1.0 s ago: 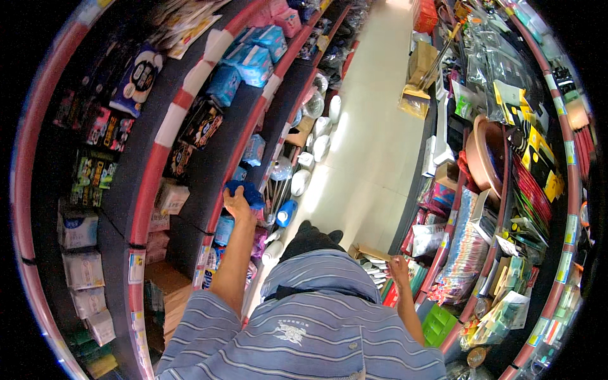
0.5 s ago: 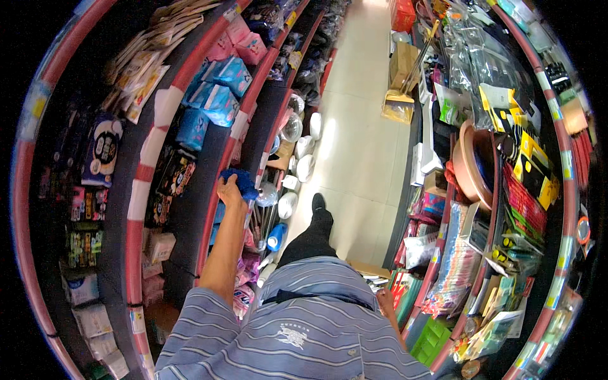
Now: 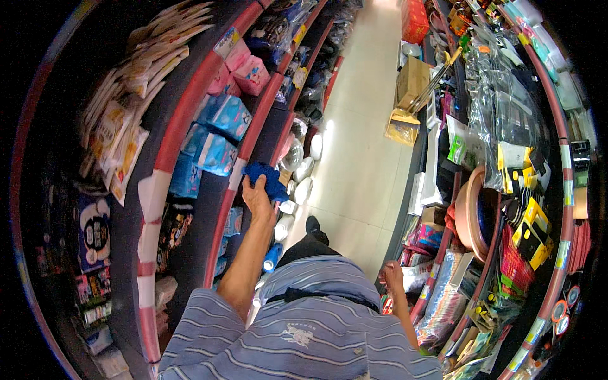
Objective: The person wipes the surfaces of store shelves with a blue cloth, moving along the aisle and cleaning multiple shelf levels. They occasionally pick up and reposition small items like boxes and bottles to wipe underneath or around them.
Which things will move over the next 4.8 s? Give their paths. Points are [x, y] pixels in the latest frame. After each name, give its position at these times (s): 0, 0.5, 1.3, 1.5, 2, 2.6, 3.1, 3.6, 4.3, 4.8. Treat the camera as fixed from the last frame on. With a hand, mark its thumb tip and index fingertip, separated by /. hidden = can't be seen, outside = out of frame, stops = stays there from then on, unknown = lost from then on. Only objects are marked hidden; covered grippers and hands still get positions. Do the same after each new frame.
blue cleaning cloth: [266, 180] [275, 141] [293, 91] [294, 83] [327, 53] [320, 34] [323, 18] [344, 7] [340, 0] outside
left hand: [262, 177]/[248, 173] [271, 133]/[261, 136] [291, 84]/[280, 85] [292, 74]/[279, 75] [324, 46]/[310, 51] [316, 26]/[304, 30] [320, 10]/[309, 12] [343, 2]/[332, 5] outside outside
right hand: [383, 269]/[384, 265] [389, 255]/[390, 251] [414, 177]/[414, 175] [414, 167]/[412, 165] [412, 133]/[411, 132] [409, 92]/[408, 94] [417, 80]/[417, 81] [417, 68]/[416, 70] [416, 53]/[416, 55] [417, 26]/[417, 27]

